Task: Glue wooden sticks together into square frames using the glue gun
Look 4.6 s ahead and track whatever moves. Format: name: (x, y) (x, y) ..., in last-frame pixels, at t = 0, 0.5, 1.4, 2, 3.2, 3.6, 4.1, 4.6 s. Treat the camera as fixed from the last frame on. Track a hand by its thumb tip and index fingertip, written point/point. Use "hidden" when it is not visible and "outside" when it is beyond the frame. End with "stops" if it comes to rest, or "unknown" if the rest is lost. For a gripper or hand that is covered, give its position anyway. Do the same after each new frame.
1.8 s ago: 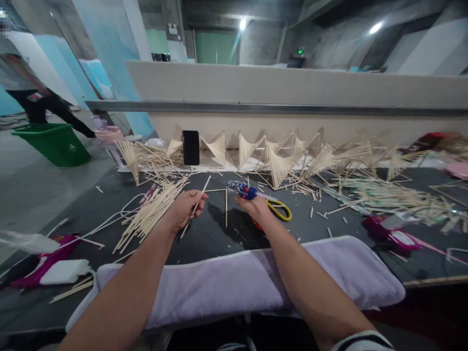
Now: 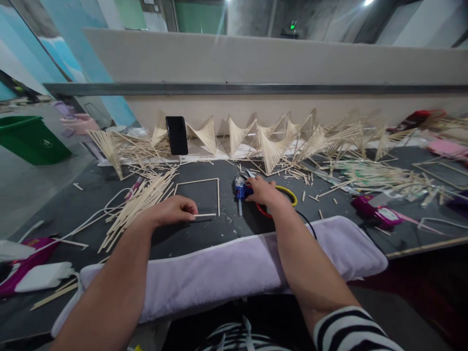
long wooden stick: (194, 215) (197, 216) (201, 217) (202, 217) stops
left hand: (194, 219)/(194, 219) (194, 216)/(195, 218) (198, 217)/(198, 220) (200, 217)/(200, 220) (200, 216)/(201, 219) stops
right hand: (248, 200)/(247, 184) (219, 206)/(215, 203) stops

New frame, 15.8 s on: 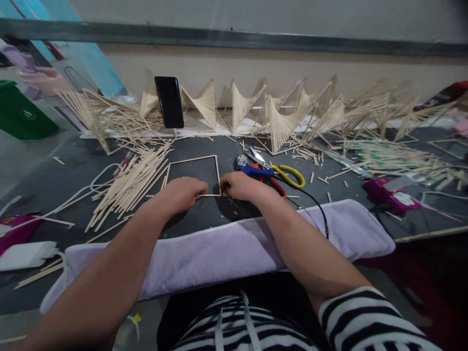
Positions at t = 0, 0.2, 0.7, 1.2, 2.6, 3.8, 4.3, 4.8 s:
long wooden stick: (202, 196) (202, 196) (202, 196) (201, 196) (201, 197) (181, 197) (173, 200) (173, 200)
left hand: (196, 196)/(201, 199) (197, 195)/(202, 199) (196, 195)/(201, 199) (196, 196)/(201, 199) (197, 197)/(202, 199) (169, 174)/(177, 171) (149, 188)/(164, 186) (154, 191)/(162, 185)
right hand: (226, 194)/(221, 193) (227, 195)/(220, 193) (227, 194)/(220, 193) (226, 194)/(221, 193) (225, 195)/(220, 193) (222, 182)/(218, 181) (183, 193)/(180, 194) (181, 201)/(178, 198)

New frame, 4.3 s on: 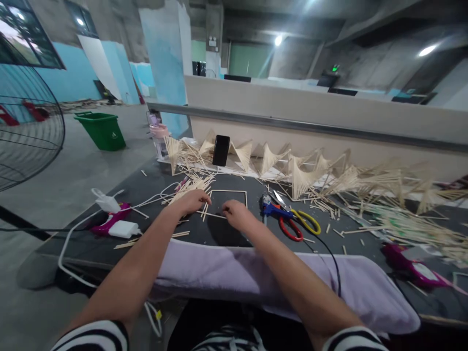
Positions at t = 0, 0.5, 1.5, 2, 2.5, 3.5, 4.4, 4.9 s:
left hand: (202, 202)/(210, 204) (202, 206)/(207, 203) (209, 208)/(204, 210) (208, 208)/(203, 210) (202, 204)/(200, 206) (203, 202)/(200, 205) (192, 211)/(193, 214) (196, 211)/(194, 213)
right hand: (225, 212)/(222, 212) (221, 217)/(219, 215) (223, 217)/(219, 217) (225, 217)/(220, 218) (224, 217)/(220, 218) (225, 217)/(220, 218) (224, 218)/(220, 219) (233, 202)/(227, 200)

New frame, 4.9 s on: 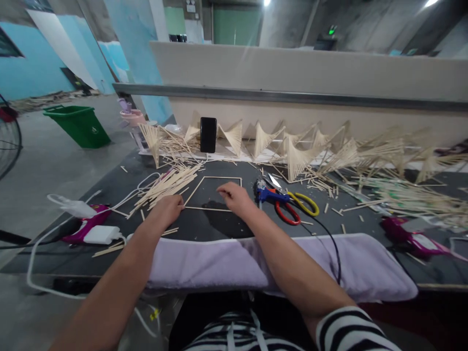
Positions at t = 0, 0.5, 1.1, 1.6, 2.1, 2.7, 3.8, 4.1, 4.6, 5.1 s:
long wooden stick: (210, 210) (212, 209) (212, 209) (211, 207) (211, 208) (211, 205) (219, 180) (226, 166) (219, 168) (208, 169)
three-sided wooden stick frame: (222, 177) (222, 177) (221, 176) (223, 175) (227, 176) (229, 173) (244, 161) stops
left hand: (184, 206)/(182, 208) (183, 205)/(182, 207) (184, 202)/(182, 205) (184, 203)/(182, 206) (184, 202)/(182, 206) (185, 202)/(183, 204) (216, 182)/(214, 184) (220, 170)/(224, 168) (210, 171)/(214, 170) (202, 173)/(202, 174)
right hand: (223, 193)/(216, 191) (238, 199)/(239, 194) (238, 201)/(237, 191) (246, 211)/(236, 197) (242, 213)/(240, 211) (242, 204)/(240, 208) (251, 187)/(244, 184) (247, 194)/(243, 193) (249, 190)/(244, 182) (239, 201)/(233, 193)

